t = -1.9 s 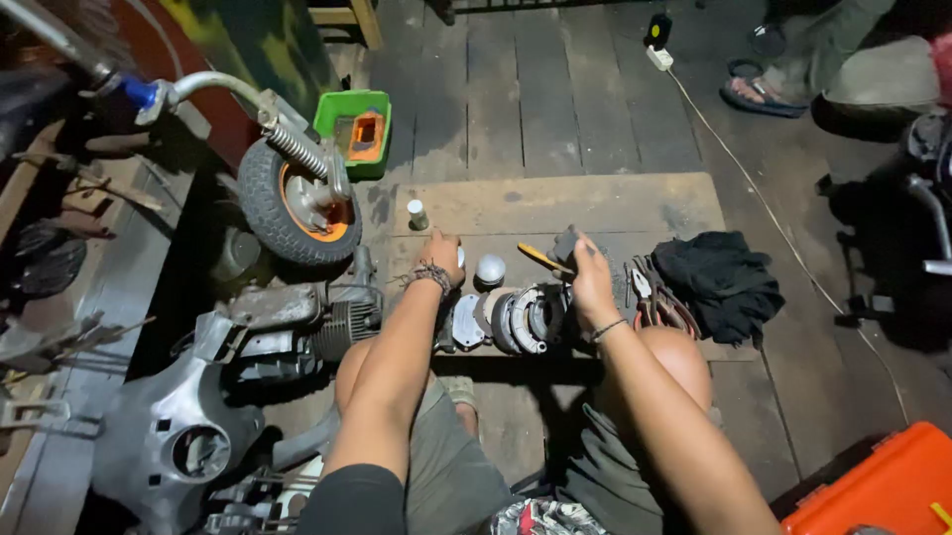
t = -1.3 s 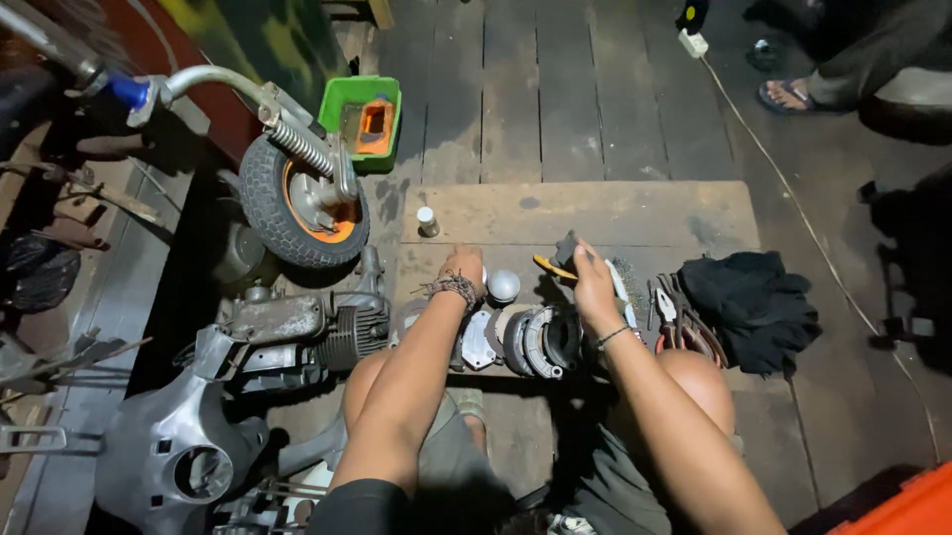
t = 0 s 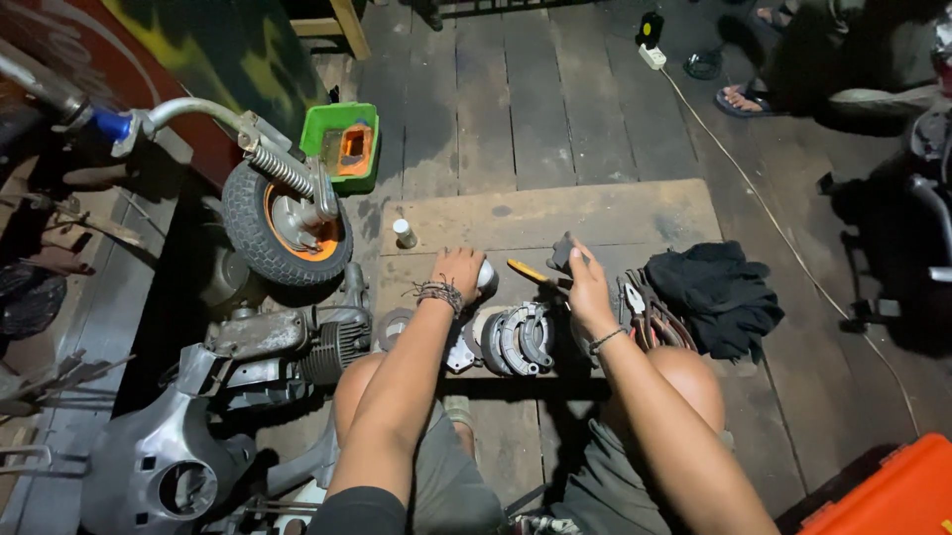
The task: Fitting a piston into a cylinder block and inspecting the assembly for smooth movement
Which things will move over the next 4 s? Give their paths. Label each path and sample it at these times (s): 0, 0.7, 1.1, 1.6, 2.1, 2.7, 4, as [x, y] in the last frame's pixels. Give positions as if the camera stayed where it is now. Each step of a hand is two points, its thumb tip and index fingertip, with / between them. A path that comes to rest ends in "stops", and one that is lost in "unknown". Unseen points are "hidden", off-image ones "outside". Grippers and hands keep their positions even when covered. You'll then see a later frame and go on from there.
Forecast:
dark-sided metal piston: [485, 275] [546, 269] [588, 262] [553, 265] [545, 255] [542, 260] [549, 264]
small piece of grey sandpaper: [562, 251] [576, 249] [615, 242] [585, 246] [558, 237] [548, 241] [561, 241]
left hand: [478, 293]/[478, 260] [552, 288]/[544, 242] [594, 286]/[575, 229] [549, 295]/[542, 244] [547, 286]/[541, 239] [544, 290]/[545, 242] [542, 292]/[545, 247]
right hand: [585, 248]/[582, 239] [586, 247]/[585, 235] [622, 249]/[611, 226] [596, 257]/[588, 232] [552, 278]/[557, 237] [558, 278]/[550, 242] [569, 271]/[561, 239]

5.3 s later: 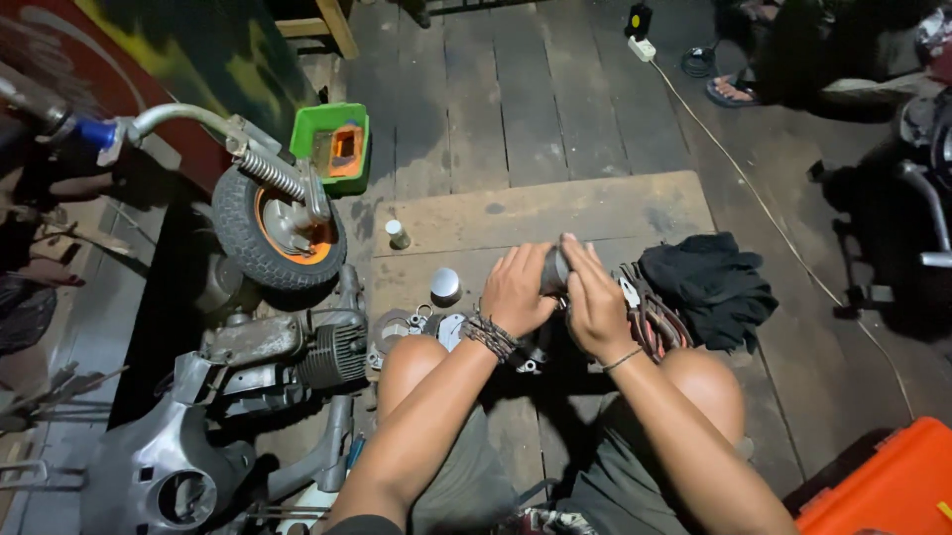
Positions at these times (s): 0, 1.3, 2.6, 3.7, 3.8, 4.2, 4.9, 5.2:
dark-sided metal piston: [555, 270] [555, 266] [549, 261] [544, 258] stops
left hand: [546, 298]/[548, 248] [547, 285]/[551, 240] [550, 278]/[543, 237] [543, 279]/[532, 232] stops
right hand: [575, 273]/[563, 242] [579, 276]/[568, 244] [569, 279]/[562, 246] [577, 272]/[571, 240] [562, 282]/[556, 250] [573, 271]/[567, 240] [562, 282]/[554, 250] [559, 284]/[551, 251]

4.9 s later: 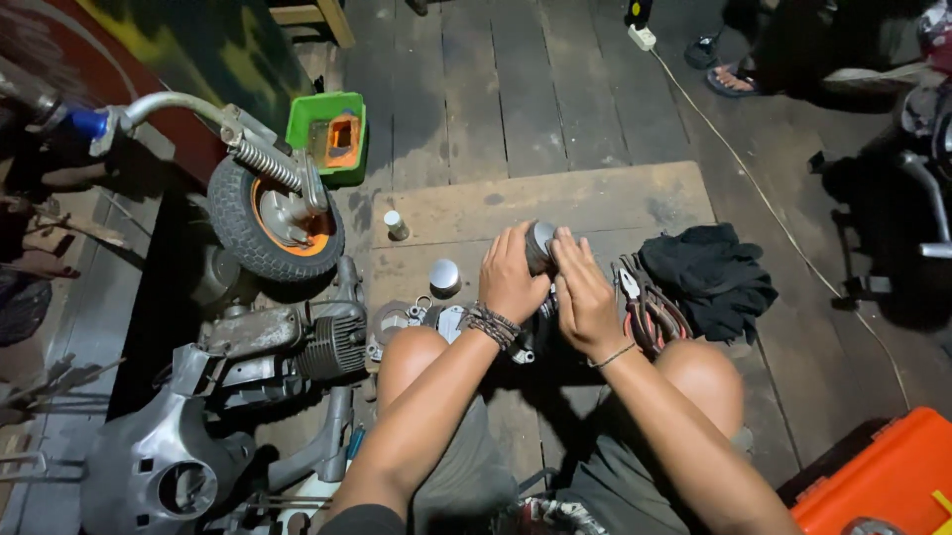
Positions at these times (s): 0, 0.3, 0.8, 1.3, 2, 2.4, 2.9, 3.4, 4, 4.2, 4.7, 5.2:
dark-sided metal piston: [540, 247] [539, 246] [540, 246] [543, 249] [540, 247] [541, 248] [541, 253] [543, 257] [549, 267] [555, 266] [557, 261] [548, 253]
left hand: [543, 269]/[532, 222] [540, 268]/[528, 222] [542, 271]/[528, 222] [546, 276]/[530, 226] [541, 271]/[525, 223] [546, 274]/[525, 226] [542, 279]/[530, 230] [543, 284]/[534, 234] [547, 291]/[544, 242] [549, 294]/[547, 241] [549, 287]/[547, 237] [551, 278]/[538, 230]
right hand: [562, 271]/[555, 239] [560, 273]/[552, 240] [560, 272]/[553, 240] [565, 269]/[558, 237] [561, 273]/[552, 240] [564, 269]/[557, 238] [557, 275]/[549, 244] [562, 272]/[550, 243] [563, 269]/[549, 243] [574, 260]/[559, 236] [585, 261]/[568, 232] [574, 269]/[560, 241]

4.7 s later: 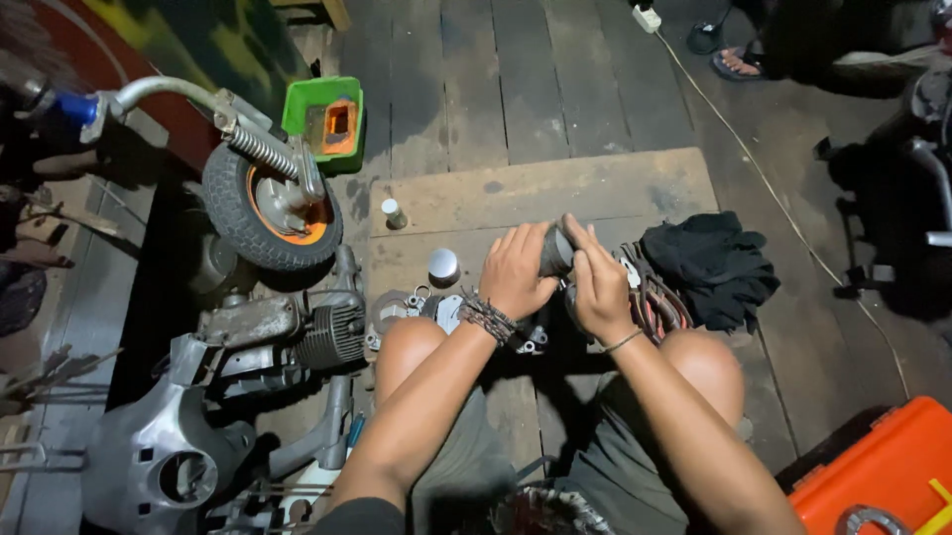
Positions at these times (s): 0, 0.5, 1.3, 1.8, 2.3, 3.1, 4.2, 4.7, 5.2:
dark-sided metal piston: [556, 251] [548, 244] [538, 240] [538, 242] [530, 235] [542, 245] [554, 260] [559, 254] [550, 245]
left hand: [549, 277]/[547, 227] [550, 269]/[537, 220] [545, 265]/[524, 216] [541, 267]/[526, 217] [549, 249]/[510, 211] [551, 270]/[534, 222] [546, 284]/[549, 232] [547, 279]/[555, 226] [550, 270]/[540, 221]
right hand: [585, 252]/[568, 222] [574, 259]/[559, 231] [565, 260]/[555, 229] [556, 267]/[545, 235] [584, 248]/[574, 221] [556, 261]/[550, 231] [571, 259]/[555, 230] [589, 251]/[571, 225] [577, 255]/[564, 225]

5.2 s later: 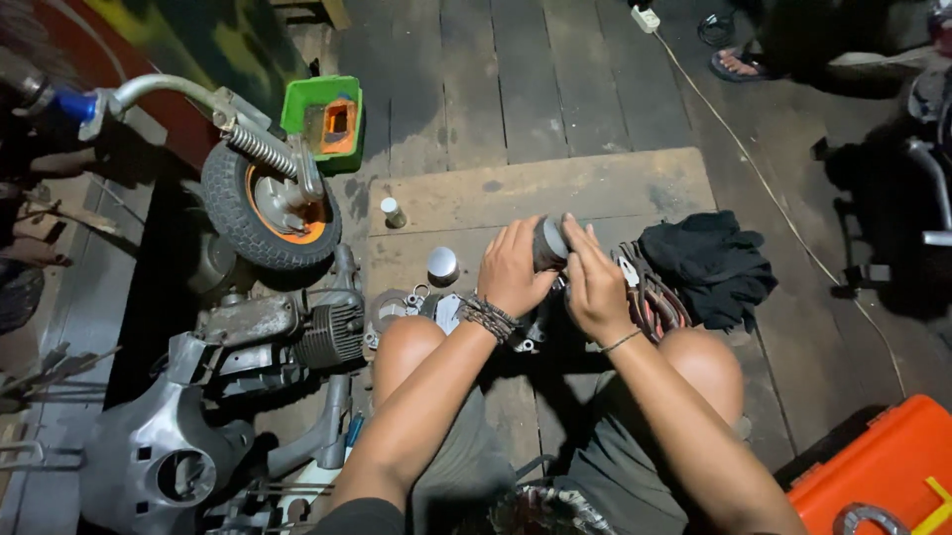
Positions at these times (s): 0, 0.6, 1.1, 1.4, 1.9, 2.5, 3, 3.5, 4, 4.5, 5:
small piece of grey sandpaper: [564, 226] hidden hidden hidden [547, 233] [563, 227] [561, 226] [544, 232] [564, 223] stops
right hand: [576, 253]/[563, 224] [568, 257]/[557, 226] [563, 256]/[554, 227] [555, 258]/[548, 229] [563, 256]/[550, 229] [581, 244]/[564, 222] [572, 251]/[559, 223] [558, 263]/[545, 233] [576, 245]/[563, 219] stops

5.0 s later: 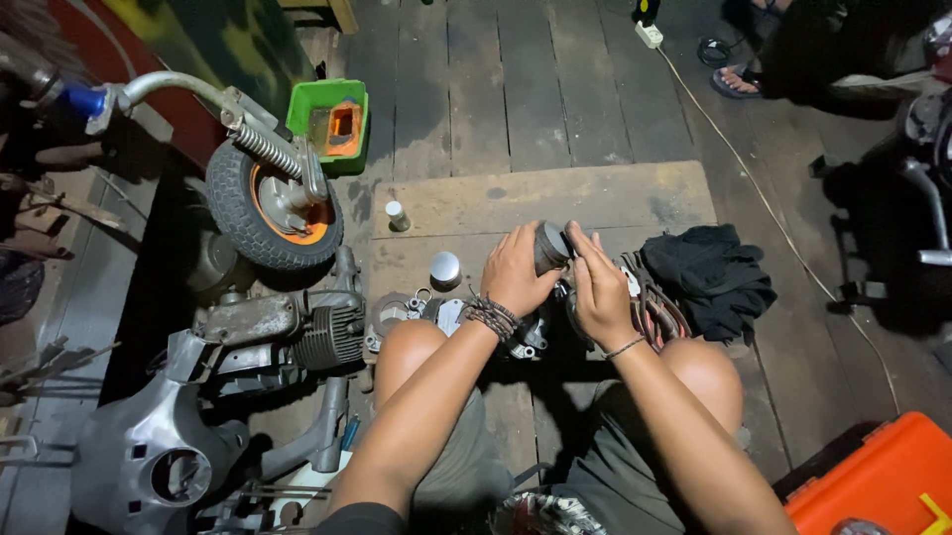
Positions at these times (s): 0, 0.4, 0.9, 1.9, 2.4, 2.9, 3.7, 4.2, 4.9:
dark-sided metal piston: [550, 247] [552, 247] [553, 248] [550, 259] [557, 261] [559, 264] [555, 254] [553, 257] [555, 264]
left hand: [557, 270]/[538, 225] [559, 271]/[539, 226] [560, 268]/[540, 225] [550, 284]/[544, 234] [551, 290]/[548, 238] [549, 292]/[550, 239] [549, 280]/[544, 231] [547, 284]/[544, 232] [544, 290]/[549, 236]
right hand: [580, 257]/[568, 229] [583, 256]/[572, 228] [584, 256]/[573, 227] [561, 266]/[554, 237] [582, 259]/[567, 234] stops

